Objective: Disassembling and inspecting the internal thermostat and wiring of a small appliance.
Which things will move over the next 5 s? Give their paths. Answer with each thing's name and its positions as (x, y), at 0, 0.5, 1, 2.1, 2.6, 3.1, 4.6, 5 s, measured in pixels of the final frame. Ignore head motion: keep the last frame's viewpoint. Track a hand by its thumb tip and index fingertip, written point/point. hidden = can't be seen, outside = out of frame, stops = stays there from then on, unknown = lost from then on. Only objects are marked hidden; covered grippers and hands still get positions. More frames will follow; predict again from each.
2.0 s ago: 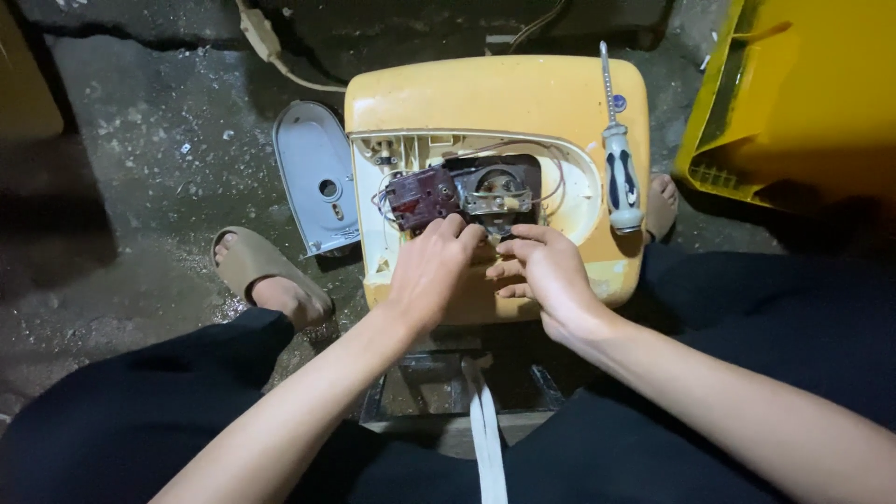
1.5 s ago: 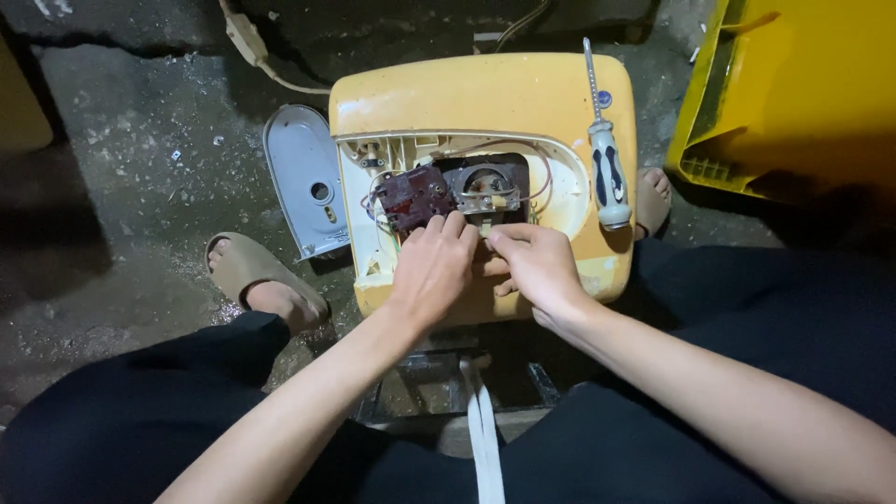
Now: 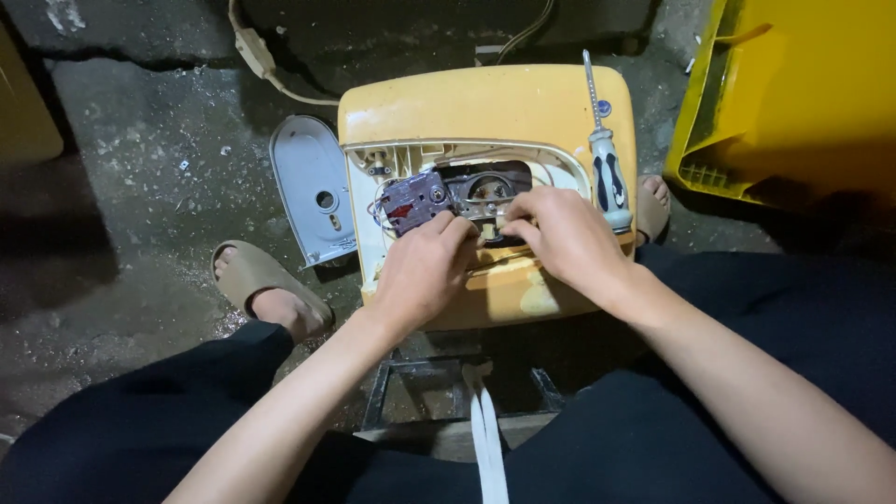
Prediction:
right hand: (510, 229)/(506, 222) (514, 207)/(510, 199) (510, 184)/(499, 180) (514, 177)/(502, 169) (520, 175)/(500, 174) (521, 206)/(505, 194) (521, 197)/(513, 192) (523, 198)/(517, 193)

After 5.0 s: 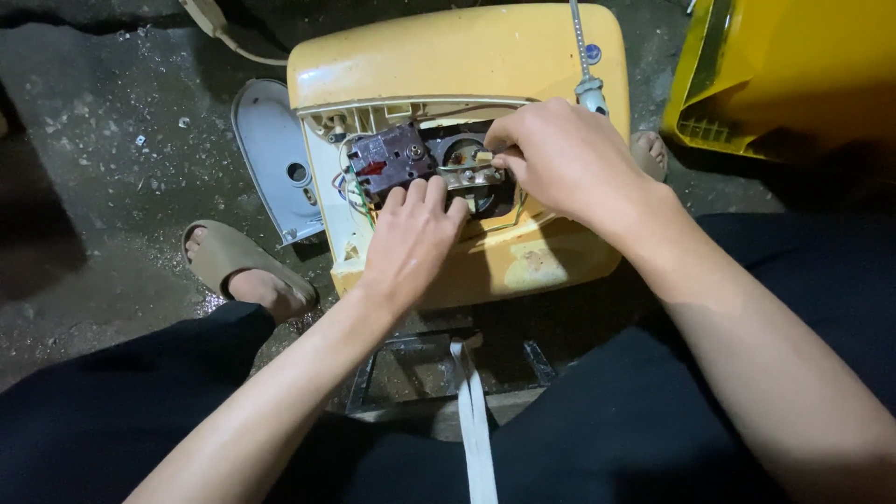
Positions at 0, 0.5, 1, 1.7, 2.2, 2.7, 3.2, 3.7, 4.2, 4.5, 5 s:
dark maroon thermostat block: (391, 157) (390, 155) (393, 155) (393, 156) (393, 159) (396, 170) (388, 168) (405, 174) (403, 178) (407, 176) (411, 175)
brown wire with spade connectors: (480, 106) (479, 109) (472, 108) (464, 121) (466, 120) (483, 133) stops
left hand: (445, 215)/(447, 216) (438, 215)/(448, 206) (437, 214)/(447, 202) (439, 210)/(447, 204) (452, 209)/(450, 207) (442, 225)/(443, 223) (432, 230)/(438, 219) (407, 214)/(397, 157) (390, 223)/(374, 150) (413, 213)/(393, 153) (417, 203)/(425, 150)
right hand: (503, 159)/(497, 154) (500, 161)/(498, 150) (489, 128)/(483, 123) (502, 142)/(481, 135) (503, 160)/(488, 161) (492, 213)/(483, 207) (495, 204)/(492, 225) (530, 185)/(519, 191) (473, 216)/(466, 206) (502, 198)/(495, 187) (506, 188)/(502, 161)

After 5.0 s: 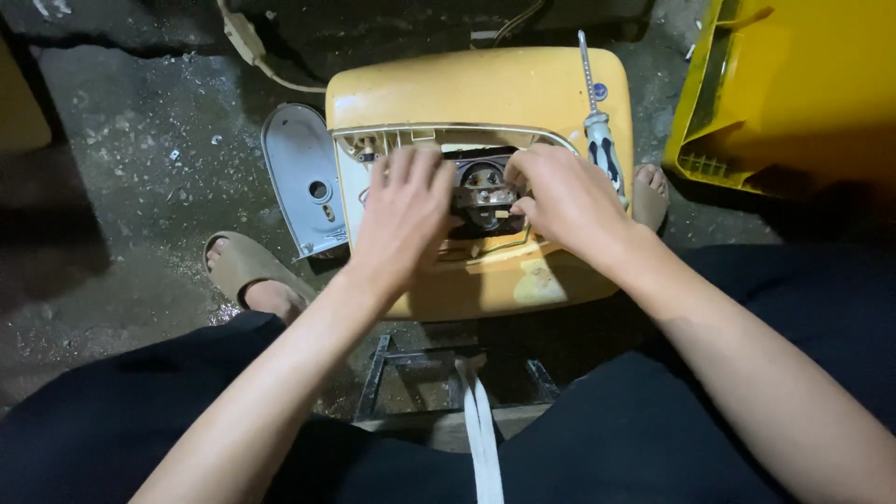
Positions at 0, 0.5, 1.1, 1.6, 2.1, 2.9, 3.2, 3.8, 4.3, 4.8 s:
dark maroon thermostat block: (427, 193) (402, 191) (411, 195) (419, 198) (427, 197) (438, 206) (438, 202) stops
cream wire with spade connectors: hidden hidden hidden hidden hidden (455, 283) (456, 273) (468, 260) stops
left hand: (431, 219)/(442, 171) (479, 216)/(495, 201) (466, 209)/(502, 209) (388, 239)/(409, 187) (425, 229)/(410, 170) (464, 229)/(416, 182) (460, 224)/(418, 184) stops
right hand: (515, 207)/(512, 183) (553, 161)/(563, 130) (558, 153)/(570, 130) (543, 160)/(537, 153) (482, 215)/(477, 200) (463, 240)/(467, 233) (465, 233)/(458, 236) (473, 225)/(470, 221) (474, 220)/(466, 219) (488, 238)/(489, 230)

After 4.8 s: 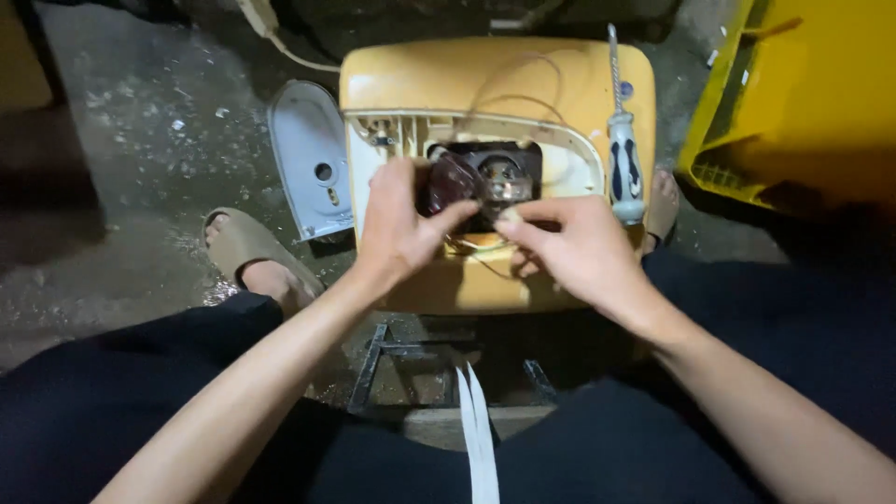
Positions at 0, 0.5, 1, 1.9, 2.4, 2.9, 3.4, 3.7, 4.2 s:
dark maroon thermostat block: (449, 185) (475, 195) (469, 225) (478, 198) (491, 198) (499, 228) (471, 226) (478, 205) (482, 206)
brown wire with spade connectors: (528, 57) (528, 57) (493, 27) outside (464, 13) (427, 64) (401, 90) (388, 103) (371, 121)
cream wire with spade connectors: (483, 248) (475, 262) (467, 275) hidden hidden hidden hidden hidden hidden
left hand: (477, 213)/(433, 174) (483, 219)/(449, 183) (450, 174)/(443, 163) (455, 176)/(451, 171) (465, 169)/(463, 160) (467, 201)/(471, 181) (458, 218)/(446, 213) (445, 219)/(449, 190) (434, 240)/(437, 207)
right hand: (503, 233)/(503, 225) (480, 208)/(497, 171) (479, 204)/(466, 172) (463, 210)/(477, 154) (472, 204)/(479, 152) (468, 233)/(468, 180) (493, 224)/(481, 169) (460, 230)/(473, 178) (473, 244)/(489, 173)

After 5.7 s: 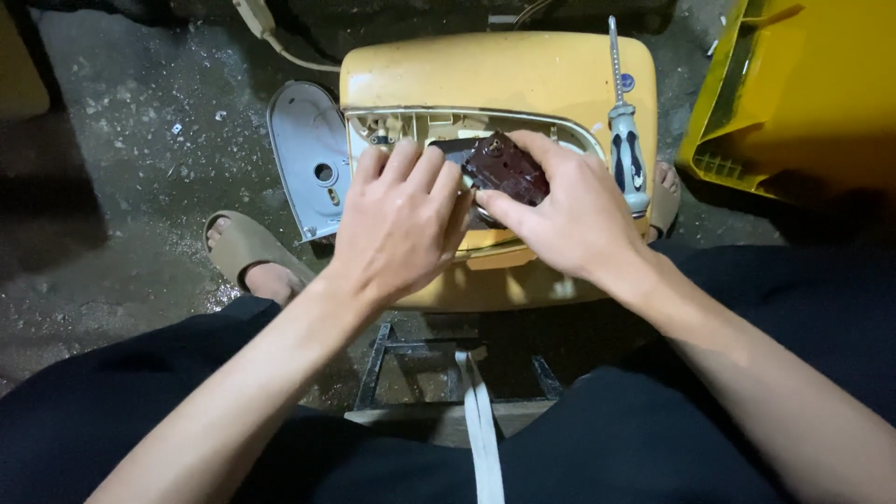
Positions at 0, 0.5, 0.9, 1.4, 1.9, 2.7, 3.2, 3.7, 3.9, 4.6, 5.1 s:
dark maroon thermostat block: (507, 169) (514, 171) (518, 169) (519, 171) (513, 172) (538, 114) (596, 57) (629, 45) (629, 45) (605, 62) (596, 67)
brown wire with spade connectors: hidden (323, 126) (351, 101) (355, 112) (318, 125) hidden hidden hidden hidden (439, 29) (396, 38)
cream wire with spade connectors: hidden hidden hidden hidden hidden (515, 185) (540, 237) (507, 194) (496, 216) (340, 202) (403, 282)
left hand: (463, 194)/(444, 193) (471, 193)/(451, 199) (475, 198)/(447, 192) (479, 206)/(444, 194) (471, 200)/(440, 199) (471, 183)/(450, 199) (500, 265)/(474, 247) (435, 189)/(420, 177) (424, 215)/(415, 183) (383, 119)/(379, 84) (347, 93)/(333, 90)
right hand: (481, 194)/(504, 144) (481, 196)/(508, 145) (498, 195)/(520, 137) (495, 198)/(508, 142) (494, 203)/(500, 139) (517, 134)/(526, 93) (589, 45)/(583, 56) (648, 14)/(610, 36) (649, 13)/(612, 35) (623, 30)/(593, 49) (612, 33)/(586, 52)

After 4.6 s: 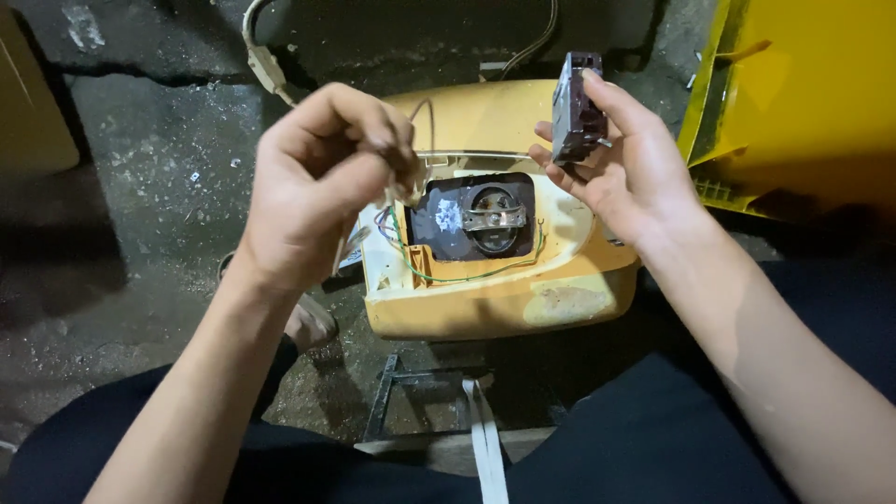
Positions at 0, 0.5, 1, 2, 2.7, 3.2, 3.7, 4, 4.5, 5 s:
dark maroon thermostat block: (578, 109) (571, 114) (564, 118) (483, 170) (478, 171) (483, 173) (498, 150) (545, 146) (551, 118) (685, 68)
brown wire with spade connectors: (424, 102) (393, 96) (413, 94) (429, 94) stops
cream wire with spade connectors: (344, 245) (409, 314) stops
left hand: (380, 174)/(376, 146) (350, 145)/(338, 142) (390, 192)/(384, 155) (489, 243)/(442, 101) (453, 182)/(444, 138) (455, 184)/(446, 148) (433, 164)/(419, 126) (424, 157)/(412, 129) (453, 177)/(450, 157) (660, 197)/(607, 145)
right hand: (590, 83)/(568, 97) (581, 86)/(561, 101) (574, 92)/(558, 105) (481, 186)/(476, 134) (480, 184)/(475, 138) (470, 210)/(480, 140) (482, 191)/(505, 119) (530, 173)/(563, 119) (532, 123)/(568, 90) (682, 45)/(687, 31)

